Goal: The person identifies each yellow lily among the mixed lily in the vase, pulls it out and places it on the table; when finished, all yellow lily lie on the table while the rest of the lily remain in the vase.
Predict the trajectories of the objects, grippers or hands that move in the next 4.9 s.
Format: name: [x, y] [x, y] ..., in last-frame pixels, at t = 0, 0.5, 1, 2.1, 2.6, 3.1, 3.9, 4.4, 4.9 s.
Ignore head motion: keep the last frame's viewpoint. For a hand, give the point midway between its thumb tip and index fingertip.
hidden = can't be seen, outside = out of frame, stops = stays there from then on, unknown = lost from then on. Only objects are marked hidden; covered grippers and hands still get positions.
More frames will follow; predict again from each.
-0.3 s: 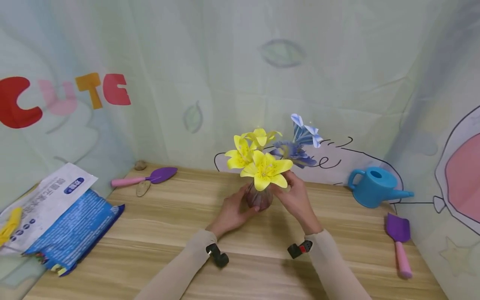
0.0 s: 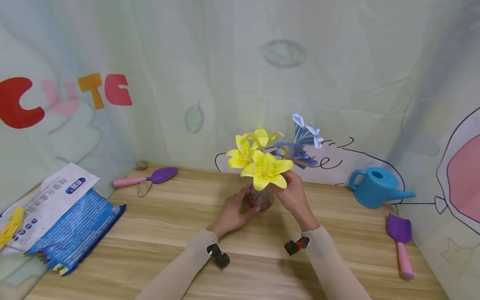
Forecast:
yellow lily: [265, 171] [267, 167] [272, 161] [293, 136] [302, 131] [296, 145] [289, 154] [294, 153] [302, 144]
right hand: [257, 174] [259, 170] [263, 165] [278, 146] [284, 139] [279, 153] [272, 163] [272, 162] [278, 154]

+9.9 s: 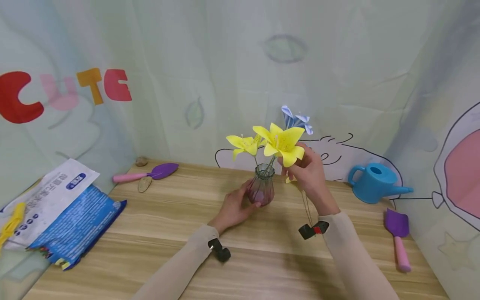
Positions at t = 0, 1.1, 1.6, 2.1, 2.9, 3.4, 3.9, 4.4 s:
yellow lily: [281, 142] [326, 131] [346, 155] [342, 172] [325, 177] stops
right hand: [271, 153] [312, 141] [334, 162] [333, 179] [319, 186] [325, 187] [316, 176] [287, 166]

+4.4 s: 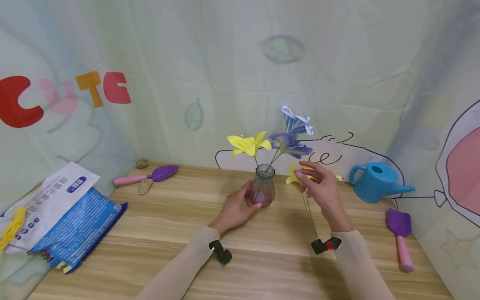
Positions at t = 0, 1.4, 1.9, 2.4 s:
yellow lily: [249, 144] [248, 146] [250, 130] [265, 106]
right hand: [288, 167] [245, 156] [247, 142] [258, 121]

